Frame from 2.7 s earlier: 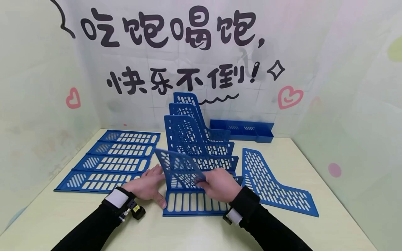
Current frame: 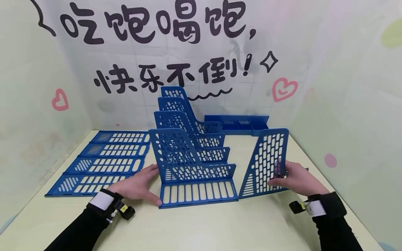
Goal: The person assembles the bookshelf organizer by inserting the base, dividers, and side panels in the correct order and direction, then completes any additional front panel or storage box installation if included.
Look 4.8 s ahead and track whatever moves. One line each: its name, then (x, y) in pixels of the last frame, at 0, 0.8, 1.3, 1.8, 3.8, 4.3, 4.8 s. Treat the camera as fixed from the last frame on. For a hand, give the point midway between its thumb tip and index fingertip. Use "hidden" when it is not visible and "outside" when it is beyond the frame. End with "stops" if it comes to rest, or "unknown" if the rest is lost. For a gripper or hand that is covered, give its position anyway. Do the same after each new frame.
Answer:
blue slotted organizer base with dividers: (196, 170) (196, 170) (196, 170) (196, 170) (196, 170) (209, 168) (232, 158)
blue L-shaped perforated divider: (180, 161) (180, 161) (180, 161) (180, 161) (180, 161) (187, 165) (205, 169)
blue L-shaped perforated end panel: (265, 170) (266, 179) (242, 185) (202, 189) (186, 190) (180, 194) (205, 199)
left hand: (159, 182) (161, 187) (162, 188) (162, 187) (164, 178) (165, 175) (152, 163)
right hand: (263, 178) (262, 188) (241, 194) (207, 197) (242, 171) (239, 171) (262, 152)

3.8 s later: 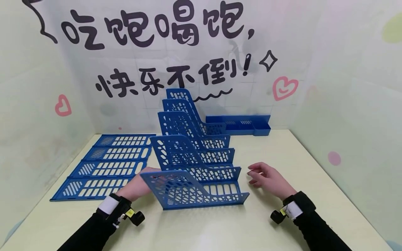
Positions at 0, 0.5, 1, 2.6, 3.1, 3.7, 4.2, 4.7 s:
blue slotted organizer base with dividers: (200, 169) (210, 170) (234, 159) (279, 137) (267, 146) (267, 146) (267, 146) (276, 138)
blue L-shaped perforated divider: (182, 161) (188, 166) (207, 170) (261, 180) (260, 182) (260, 182) (260, 182) (236, 184)
blue L-shaped perforated end panel: (188, 192) (182, 196) (208, 200) (273, 205) (260, 209) (260, 209) (260, 209) (248, 211)
blue four-section slotted back panel: (110, 165) (110, 165) (110, 165) (155, 177) (163, 180) (159, 179) (159, 178) (164, 178)
left hand: (166, 179) (168, 177) (154, 165) (168, 189) (173, 188) (167, 182) (167, 183) (171, 183)
right hand: (243, 171) (241, 172) (263, 152) (297, 124) unknown

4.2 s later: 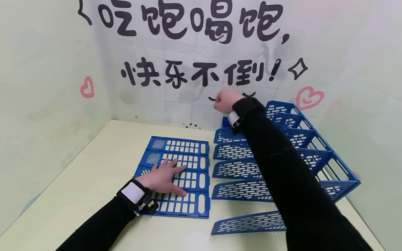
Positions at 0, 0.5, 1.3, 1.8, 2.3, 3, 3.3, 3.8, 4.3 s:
blue slotted organizer base with dividers: (308, 146) (308, 147) (311, 149) (315, 149) (315, 147) (316, 147) (316, 146) (314, 146) (308, 147)
blue L-shaped perforated divider: (259, 190) (254, 190) (255, 193) (306, 182) (324, 174) (324, 171) (323, 170) (321, 170) (315, 176)
blue L-shaped perforated end panel: (275, 222) (266, 221) (269, 226) (342, 227) (352, 201) (348, 202) (347, 200) (347, 201) (339, 207)
blue four-section slotted back panel: (175, 173) (179, 174) (180, 177) (180, 177) (182, 177) stops
left hand: (181, 179) (185, 180) (175, 173) (175, 173) (175, 174) (174, 177) (174, 176) stops
right hand: (212, 108) (227, 134) (226, 133) (217, 133) (221, 138) (226, 150) (225, 147) (227, 153) (219, 148)

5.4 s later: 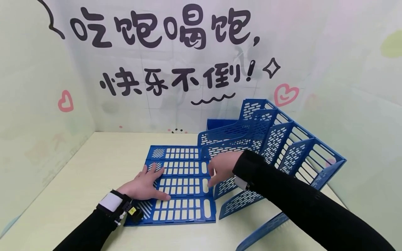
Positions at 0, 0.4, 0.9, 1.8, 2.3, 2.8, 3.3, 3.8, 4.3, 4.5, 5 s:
blue L-shaped perforated divider: (290, 169) (290, 169) (289, 166) (285, 167) (287, 163) (284, 164) (281, 165) (279, 167) (271, 174) stops
blue L-shaped perforated end panel: (315, 188) (315, 188) (314, 187) (311, 188) (311, 187) (305, 189) (299, 190) (291, 193) (298, 185) (291, 192) (287, 191)
right hand: (205, 181) (218, 183) (210, 164) (203, 164) (208, 189) unknown

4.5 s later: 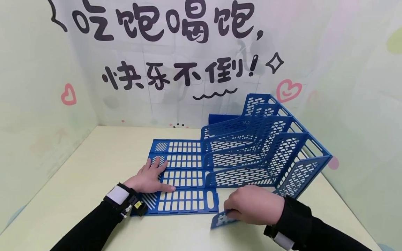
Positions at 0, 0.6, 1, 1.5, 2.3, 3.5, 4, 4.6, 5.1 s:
blue slotted organizer base with dividers: (285, 136) (285, 136) (284, 136) (285, 137) (295, 139) (311, 145) (297, 138) (298, 138) (288, 136)
blue L-shaped perforated divider: (271, 169) (272, 168) (270, 168) (271, 168) (295, 162) (305, 173) (294, 168) (298, 163) (291, 164)
blue L-shaped perforated end panel: (291, 187) (287, 186) (283, 186) (286, 185) (275, 204) (323, 203) (308, 194) (316, 187) (309, 189)
blue four-section slotted back panel: (178, 174) (178, 174) (178, 174) (178, 174) (189, 177) (198, 180) stops
left hand: (166, 174) (166, 173) (166, 173) (168, 174) (163, 178) (173, 182) (173, 180) (176, 182) (176, 182)
right hand: (220, 217) (221, 203) (216, 203) (203, 194) (217, 161) (215, 137) (201, 128) (220, 147) (202, 145)

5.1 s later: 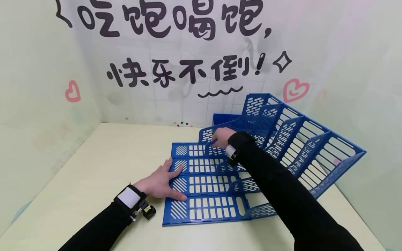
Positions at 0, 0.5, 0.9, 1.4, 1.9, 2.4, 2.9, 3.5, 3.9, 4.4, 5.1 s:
blue L-shaped perforated divider: (298, 165) (299, 160) (299, 159) (299, 159) (299, 158) (298, 156) (300, 158) (302, 160) (305, 154) (305, 155) (302, 167)
blue L-shaped perforated end panel: (317, 192) (285, 206) (282, 206) (283, 206) (281, 206) (283, 204) (283, 203) (287, 206) (329, 176) (330, 176) (329, 194)
right hand: (206, 144) (217, 166) (221, 164) (223, 164) (215, 167) (221, 162) (229, 164) (234, 163) (237, 160) (237, 161) (222, 165)

